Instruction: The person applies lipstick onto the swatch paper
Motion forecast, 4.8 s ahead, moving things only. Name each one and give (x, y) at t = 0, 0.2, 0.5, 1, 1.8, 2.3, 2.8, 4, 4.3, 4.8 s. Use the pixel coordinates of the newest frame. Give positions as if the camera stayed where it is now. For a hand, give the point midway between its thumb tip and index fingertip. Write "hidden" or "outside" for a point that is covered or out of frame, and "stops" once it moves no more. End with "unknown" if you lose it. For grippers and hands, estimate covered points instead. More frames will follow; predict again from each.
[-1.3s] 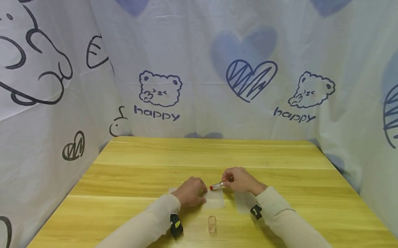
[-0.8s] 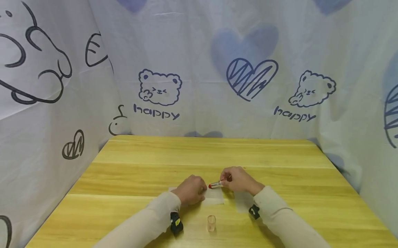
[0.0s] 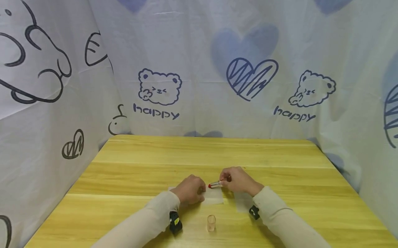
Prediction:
red lipstick in silver tube: (220, 183) (220, 183) (220, 184) (220, 186) (221, 187) (221, 189) (221, 191) (222, 194) (222, 192) (228, 187)
right hand: (218, 180) (219, 180) (219, 180) (220, 181) (221, 183) (221, 184) (221, 186) (222, 188) (222, 186) (226, 183)

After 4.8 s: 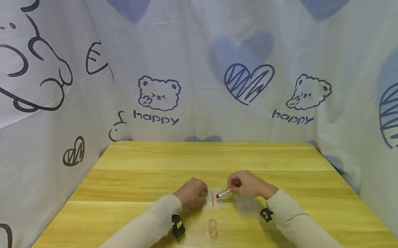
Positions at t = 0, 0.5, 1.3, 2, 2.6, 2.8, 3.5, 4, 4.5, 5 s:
red lipstick in silver tube: (228, 191) (234, 187) (241, 183) (248, 182) (252, 185) (253, 185) (252, 186) stops
translucent swatch paper square: (246, 206) (246, 206) (246, 206) (246, 206) (246, 206) (247, 205) (245, 202) (244, 200) stops
left hand: (206, 194) (210, 192) (219, 193) (225, 198) (233, 203) (234, 206) (233, 207) (233, 205) stops
right hand: (226, 187) (232, 183) (240, 180) (245, 179) (249, 181) (250, 181) (249, 182) (249, 182) stops

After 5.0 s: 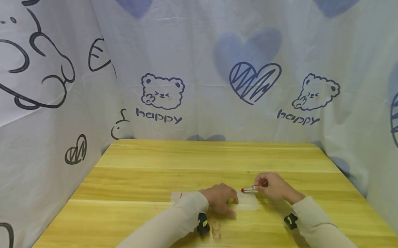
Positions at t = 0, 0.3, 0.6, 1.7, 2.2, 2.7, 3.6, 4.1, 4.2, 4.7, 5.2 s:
red lipstick in silver tube: (254, 189) (253, 189) (253, 189) (254, 192) (255, 193) (255, 195) (256, 199) (256, 199) (256, 199) (257, 196) (255, 190)
left hand: (234, 205) (233, 206) (233, 206) (234, 206) (234, 205) (234, 206) (233, 205) (233, 206) (233, 206) (233, 206) (231, 195)
right hand: (251, 184) (250, 185) (250, 185) (250, 187) (250, 188) (251, 191) (252, 194) (252, 194) (252, 193) (254, 190) (253, 186)

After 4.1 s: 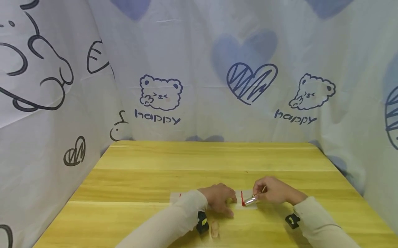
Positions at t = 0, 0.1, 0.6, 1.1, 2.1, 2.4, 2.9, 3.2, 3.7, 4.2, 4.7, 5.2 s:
red lipstick in silver tube: (254, 198) (255, 198) (256, 195) (253, 189) (241, 184) (238, 183) (227, 182) (225, 183) stops
left hand: (232, 206) (232, 206) (231, 205) (230, 195) (221, 182) (219, 183) (218, 182) (220, 180) (219, 177) stops
right hand: (250, 193) (250, 193) (252, 190) (251, 185) (241, 181) (237, 180) (229, 179) (225, 178) stops

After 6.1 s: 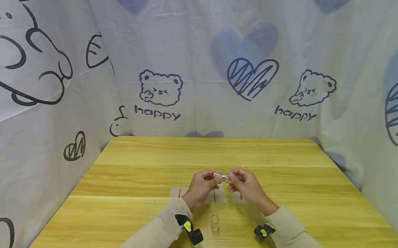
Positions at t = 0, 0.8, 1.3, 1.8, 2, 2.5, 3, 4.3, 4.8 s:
red lipstick in silver tube: (225, 178) (225, 178) (225, 176) (225, 177) (225, 177) (227, 177) (232, 178) (234, 183) (234, 183)
left hand: (220, 172) (220, 171) (220, 171) (220, 171) (220, 172) (220, 172) (220, 184) (215, 220) (216, 221)
right hand: (225, 172) (226, 173) (225, 174) (225, 175) (225, 175) (226, 174) (231, 175) (233, 180) (233, 180)

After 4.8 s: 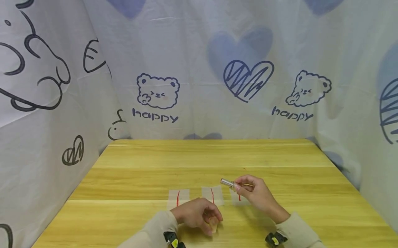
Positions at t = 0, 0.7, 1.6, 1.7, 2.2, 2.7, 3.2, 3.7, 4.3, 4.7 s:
red lipstick in silver tube: (232, 185) (232, 183) (230, 181) (229, 180) (228, 180) (225, 181) (223, 185) stops
clear lipstick cap: (213, 225) (212, 220) (206, 200) (206, 199) (204, 194) (203, 192) (204, 189) stops
left hand: (215, 222) (214, 217) (209, 202) (209, 200) (208, 195) (208, 194) (209, 191) (209, 189) (210, 186) (211, 186)
right hand: (231, 182) (232, 180) (229, 178) (229, 178) (227, 177) (224, 178) (222, 181) stops

